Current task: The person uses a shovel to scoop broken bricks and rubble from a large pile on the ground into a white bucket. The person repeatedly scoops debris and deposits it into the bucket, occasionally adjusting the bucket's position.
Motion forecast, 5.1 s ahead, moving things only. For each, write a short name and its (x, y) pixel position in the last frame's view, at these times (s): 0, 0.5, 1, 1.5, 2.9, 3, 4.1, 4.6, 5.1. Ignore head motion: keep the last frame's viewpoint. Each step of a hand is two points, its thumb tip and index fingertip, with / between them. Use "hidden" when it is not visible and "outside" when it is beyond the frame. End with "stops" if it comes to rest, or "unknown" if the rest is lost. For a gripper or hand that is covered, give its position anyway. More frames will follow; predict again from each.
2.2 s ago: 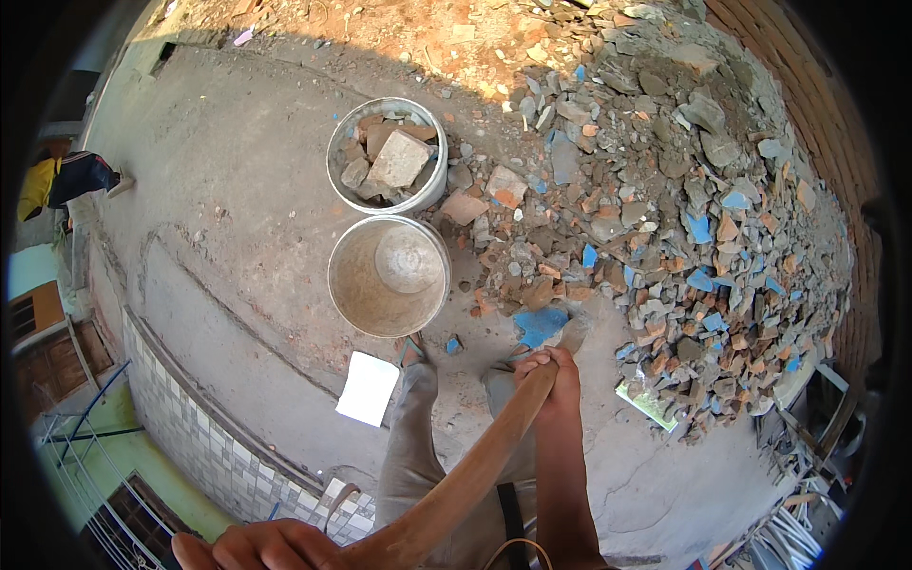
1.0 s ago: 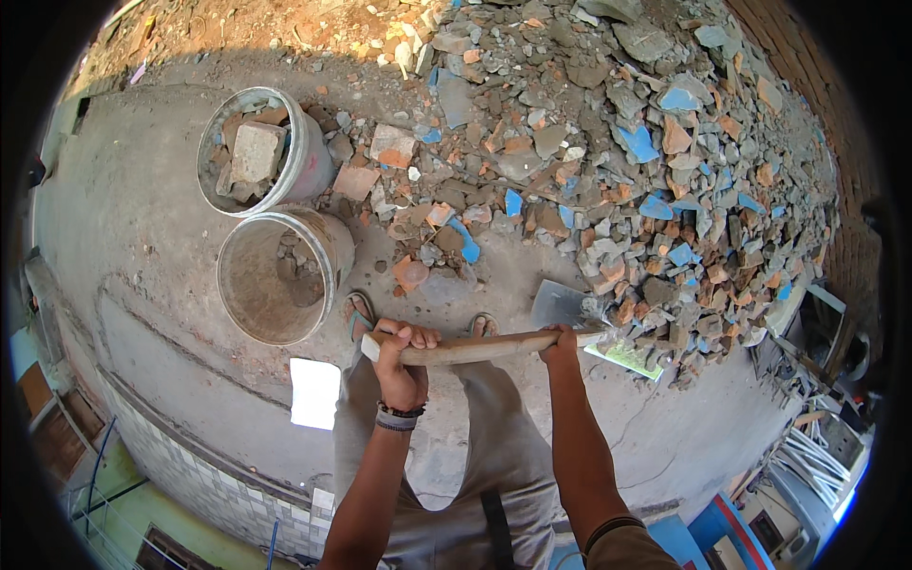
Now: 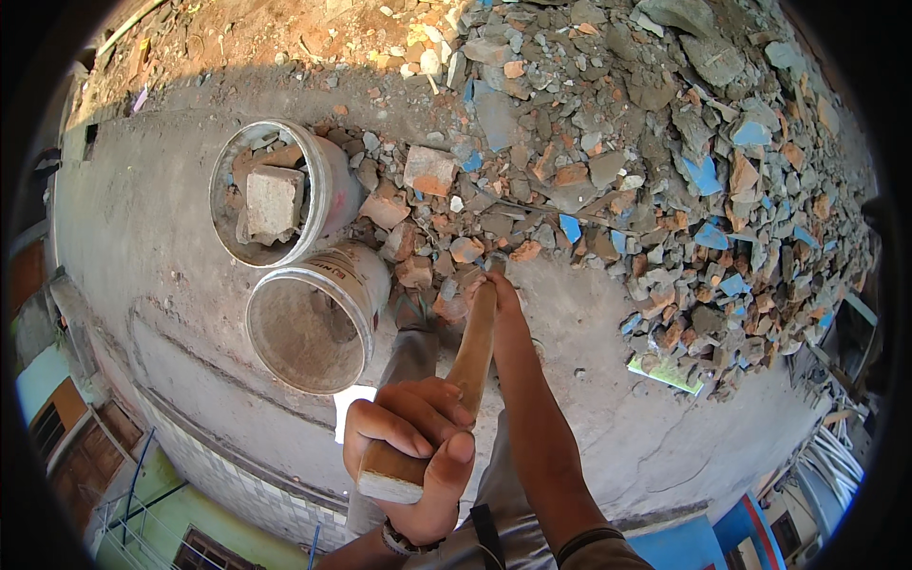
wooden-handled shovel: (476, 342) (532, 463) outside (221, 537) (457, 314) (453, 319) (265, 525) (463, 429) (545, 271)
left hand: (468, 436)/(411, 435) outside unknown
right hand: (484, 268)/(484, 275) (533, 333)/(536, 339) (435, 445)/(435, 455) (298, 466)/(297, 475) (459, 272)/(463, 278) (460, 279)/(464, 286) (294, 467)/(299, 482) (460, 422)/(462, 428) (508, 262)/(512, 266)

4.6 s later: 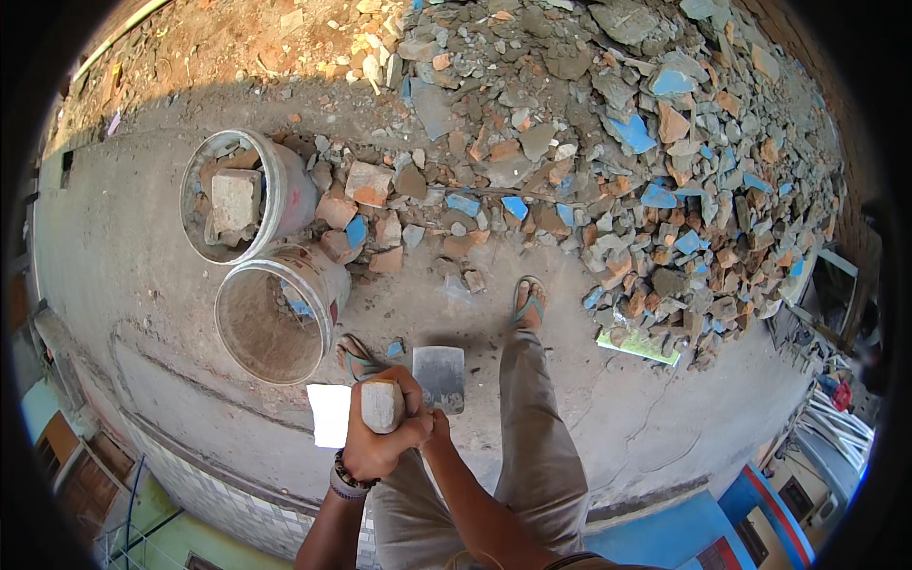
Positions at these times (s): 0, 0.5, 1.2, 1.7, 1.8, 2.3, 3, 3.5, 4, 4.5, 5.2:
wooden-handled shovel: (420, 399) (475, 231) (313, 466) (230, 523) (258, 513) (403, 297) (404, 295) (376, 438) (206, 528) (309, 451) (305, 233)
left hand: (425, 420)/(407, 406) (579, 149)/(564, 126) unknown
right hand: (427, 405)/(429, 410) (455, 242)/(459, 244) (380, 370)/(382, 381) (262, 476)/(267, 486) (318, 445)/(319, 456) (460, 306)/(456, 306) (416, 246)/(423, 252) (426, 301)/(435, 311) (239, 450)/(246, 464) (405, 367)/(405, 377) (361, 238)/(363, 238)

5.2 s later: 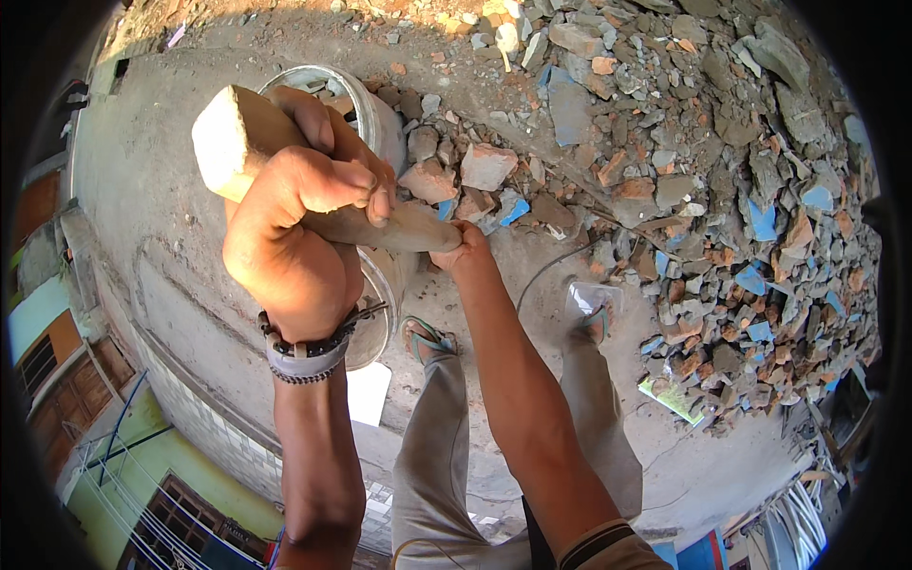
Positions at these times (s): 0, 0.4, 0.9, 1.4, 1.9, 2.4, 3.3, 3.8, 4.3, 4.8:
wooden-handled shovel: (403, 228) (445, 365) outside (239, 542) (450, 467) (441, 183) outside (267, 518) (466, 424) (371, 211)
left hand: (326, 209)/(311, 182) (436, 533)/(372, 499) unknown
right hand: (449, 228)/(452, 229) (469, 275)/(475, 284) (419, 393)/(425, 408) (285, 471)/(293, 484) (505, 392)/(505, 400) (500, 231)/(501, 226) (381, 432)/(389, 446) (284, 474)/(292, 484) (512, 381)/(510, 387) (437, 233)/(436, 231)

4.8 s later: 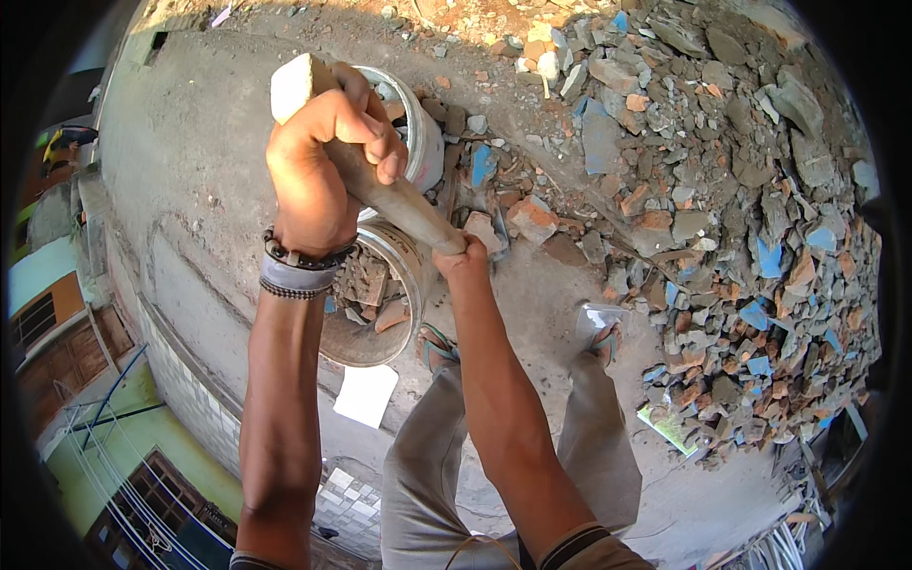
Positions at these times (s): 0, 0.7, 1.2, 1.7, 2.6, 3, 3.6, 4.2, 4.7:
wooden-handled shovel: (413, 214) (426, 480) (257, 524) (427, 466) (505, 325) (426, 493) (233, 503) (496, 439) (572, 204)
left hand: (337, 133)/(340, 127) outside unknown
right hand: (464, 244)/(464, 242) (486, 341)/(489, 353) (274, 484)/(282, 495) (504, 395)/(502, 403) (508, 243)/(514, 253) (501, 336)/(505, 350) (280, 446)/(287, 461) (524, 404)/(524, 411) (587, 247)/(588, 241)

